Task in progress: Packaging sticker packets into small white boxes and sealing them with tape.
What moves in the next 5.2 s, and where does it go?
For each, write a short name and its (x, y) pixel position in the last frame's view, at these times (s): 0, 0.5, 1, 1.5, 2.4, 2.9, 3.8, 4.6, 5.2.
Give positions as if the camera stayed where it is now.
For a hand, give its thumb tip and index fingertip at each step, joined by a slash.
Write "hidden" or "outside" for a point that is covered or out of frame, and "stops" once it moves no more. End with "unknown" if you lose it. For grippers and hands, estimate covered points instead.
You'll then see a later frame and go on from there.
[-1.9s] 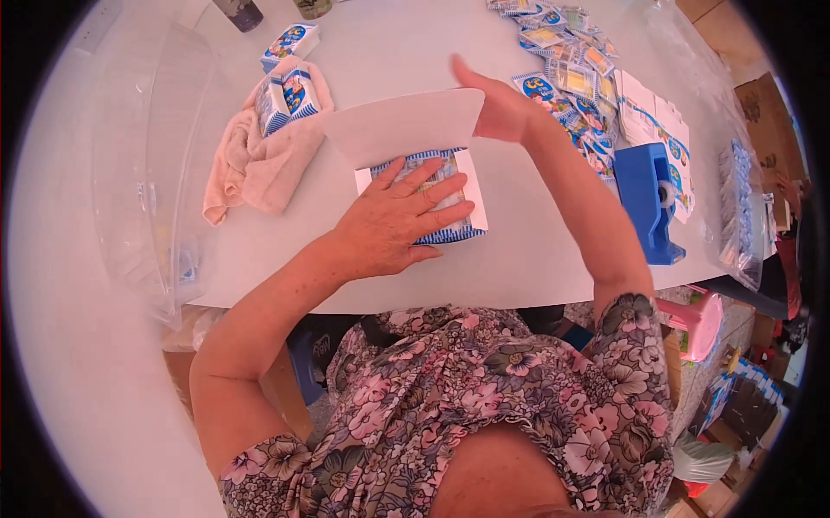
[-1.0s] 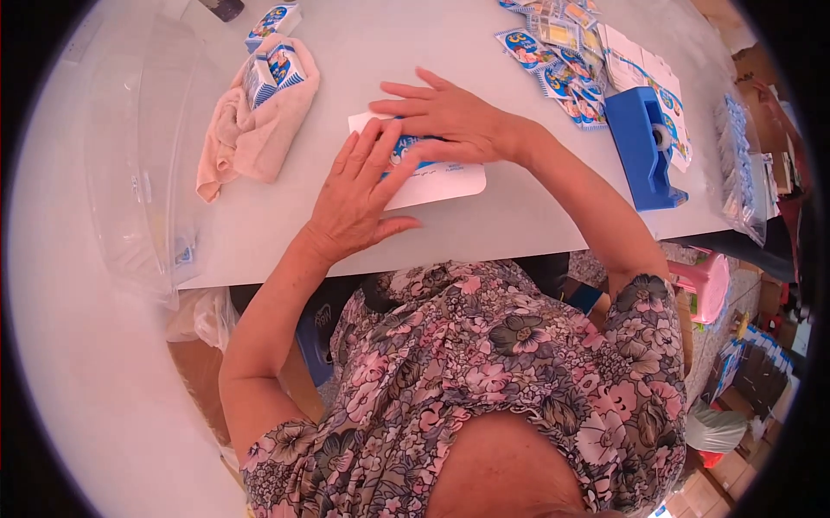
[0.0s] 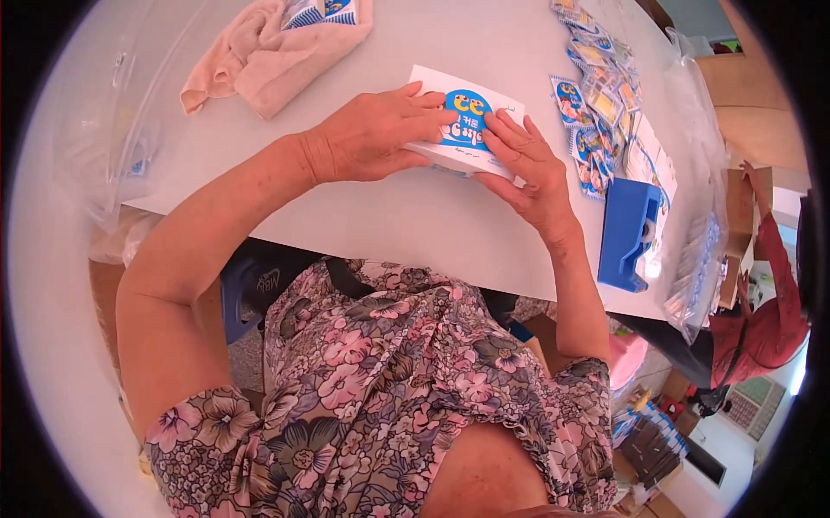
white and blue printed box: (464, 124) (467, 123) (462, 124) (459, 129) (549, 191) (566, 196) (568, 194) (573, 200) (547, 202)
left hand: (421, 157)/(450, 129) (415, 149)/(437, 139) (403, 157)/(437, 144) (404, 165)/(416, 151) (526, 214)/(536, 178) (551, 225)/(560, 190) (554, 221)/(561, 184) (540, 217)/(565, 198) (538, 211)/(569, 169)
right hand: (483, 179)/(480, 129) (486, 178)/(487, 136) (485, 180)/(484, 145) (476, 192)/(475, 156) (625, 242)/(619, 247) (615, 245)/(607, 244) (586, 267)/(576, 270) (555, 222)/(540, 243) (542, 203)/(564, 170)

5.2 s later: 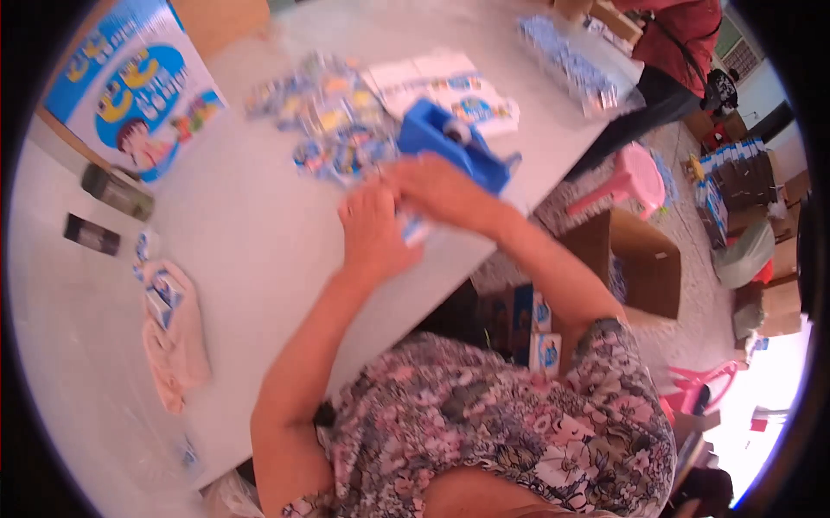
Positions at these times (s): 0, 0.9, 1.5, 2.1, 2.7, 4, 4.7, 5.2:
white and blue printed box: (407, 215) (377, 276) (381, 277) (594, 296) (541, 312) hidden hidden (546, 315)
white and blue printed box: (447, 93) (447, 93) (447, 93) (447, 93) (447, 93) (427, 99) (428, 82) (285, 3)
left hand: (414, 226)/(388, 176) (331, 270)/(309, 231) (330, 274)/(320, 237) (308, 260)/(307, 235) (283, 270)/(279, 242) (322, 307)/(309, 279) (324, 300)/(311, 275) (287, 259)/(235, 231)
right hand: (405, 221)/(386, 182) (418, 308)/(376, 237) (423, 313)/(368, 235) (581, 317)/(617, 269) (524, 324)/(563, 314) (439, 102)/(432, 67) (446, 72)/(446, 48) (387, 11)/outside

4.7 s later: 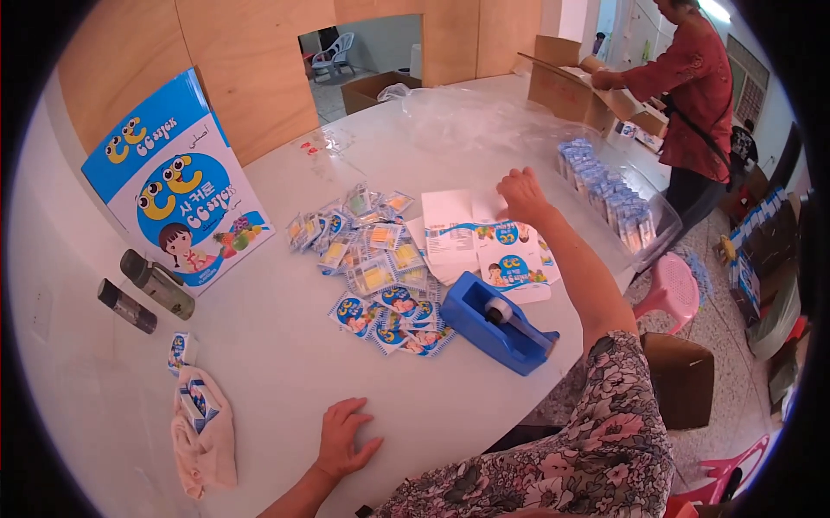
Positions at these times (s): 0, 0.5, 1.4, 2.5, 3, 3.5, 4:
white and blue printed box: (482, 236) (387, 208) (282, 459) (318, 446) stops
left hand: (378, 441)/(368, 420) (353, 414)/(307, 389) (304, 467)/(242, 461) (351, 485)/(272, 440) (348, 500)/(296, 467) (326, 491)/(269, 460) (338, 486)/(324, 462)
right hand: (499, 223)/(499, 196) (473, 230)/(481, 205) (328, 471)/(311, 475) (344, 485)/(320, 457) (334, 488)/(322, 460) (332, 486)/(325, 460) (346, 485)/(333, 470)

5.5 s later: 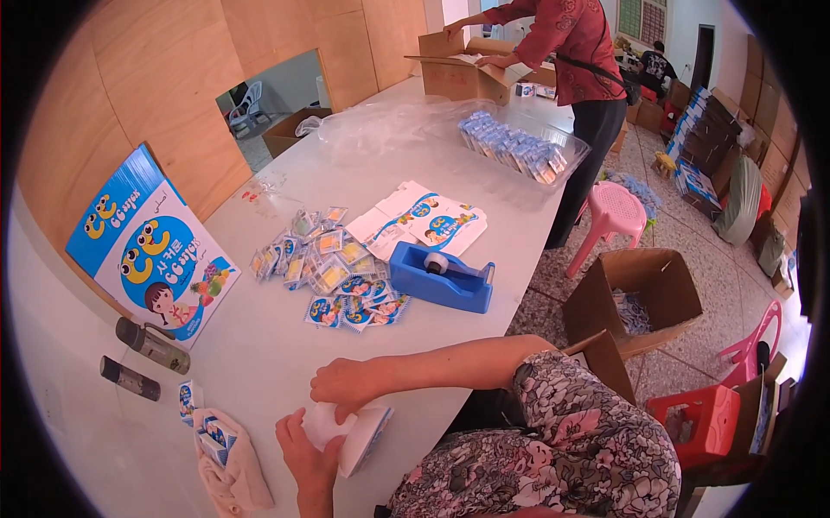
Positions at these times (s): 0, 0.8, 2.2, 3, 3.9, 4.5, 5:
white and blue printed box: (348, 431) (365, 441) (407, 457) (240, 425) stops
loose pile of sticker packets: (328, 267) (328, 267) (328, 267) (327, 275) (327, 355) (331, 349) (308, 368)
left hand: (341, 441)/(304, 414) (361, 448)/(316, 417) (390, 481)/(340, 451) (337, 471)/(312, 461) (346, 466)/(309, 455) (352, 475)/(309, 461) (329, 461)/(291, 449)
right hand: (346, 419)/(332, 401) (381, 430)/(356, 411) (418, 454)/(362, 427) (290, 252)/(300, 217) (285, 351)/(279, 319) (272, 309)/(277, 291) (357, 336)/(349, 324)

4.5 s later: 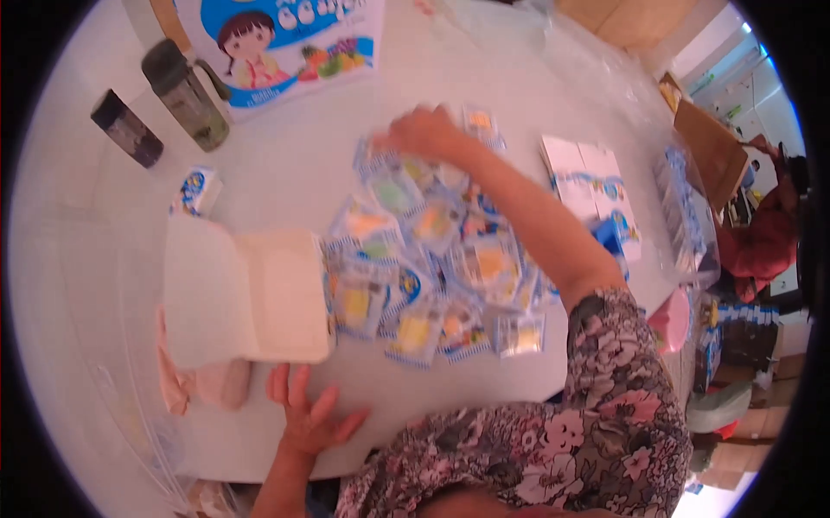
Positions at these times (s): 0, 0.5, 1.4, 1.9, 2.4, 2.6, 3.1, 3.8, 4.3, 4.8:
loose pile of sticker packets: (434, 246) (445, 271) stops
stack of sticker packets: hidden hidden (443, 395) (433, 398) (424, 382) (425, 389) (427, 386) (436, 386) stops
left hand: (364, 409)/(335, 384) (350, 383)/(324, 363) (426, 394)/(424, 391) (420, 400)/(417, 393) (416, 397)/(408, 385) (412, 395)/(409, 391) (423, 400)/(415, 382) (427, 399)/(425, 381) (437, 398)/(439, 374) (436, 399)/(435, 380)
right hand: (385, 143)/(400, 126) (488, 265)/(488, 244) (480, 320)/(485, 307) (461, 330)/(450, 322) (442, 302)/(420, 293) (449, 337)/(438, 330) (426, 313)/(442, 307) (447, 343)/(447, 331) (485, 290)/(486, 270) (467, 351)/(460, 340)

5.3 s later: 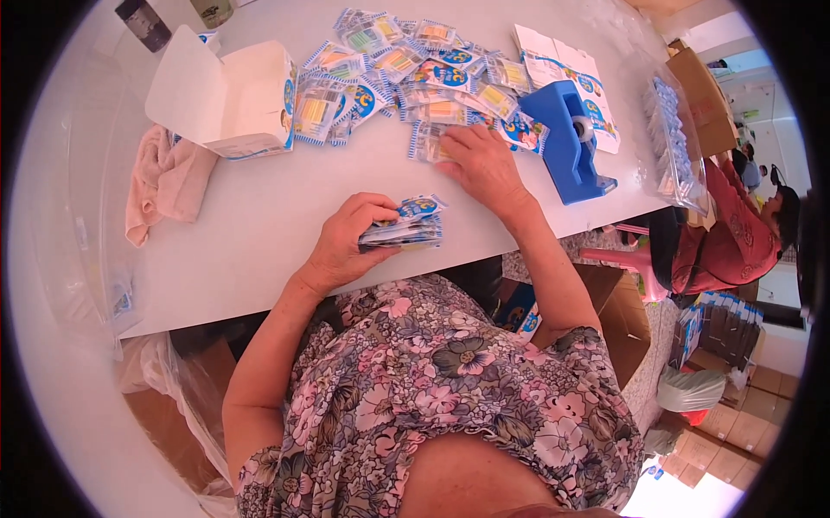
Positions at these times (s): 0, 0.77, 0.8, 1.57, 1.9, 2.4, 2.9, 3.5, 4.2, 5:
left hand: (393, 250)/(394, 215) (394, 253)/(396, 206) (394, 253)/(396, 206) (395, 252)/(395, 214) (395, 258)/(393, 207) (395, 258)/(394, 215) (394, 258)/(398, 204) (395, 263)/(397, 212) (398, 264)/(395, 208) (399, 269)/(402, 208)
right hand: (456, 159)/(449, 143) (504, 119)/(507, 117) (506, 122)/(507, 118) (458, 179)/(449, 167) (440, 78)/(439, 65) (420, 174)/(411, 167) (447, 97)/(444, 90) (516, 183)/(512, 165) (473, 100)/(476, 92) (446, 105)/(444, 98)

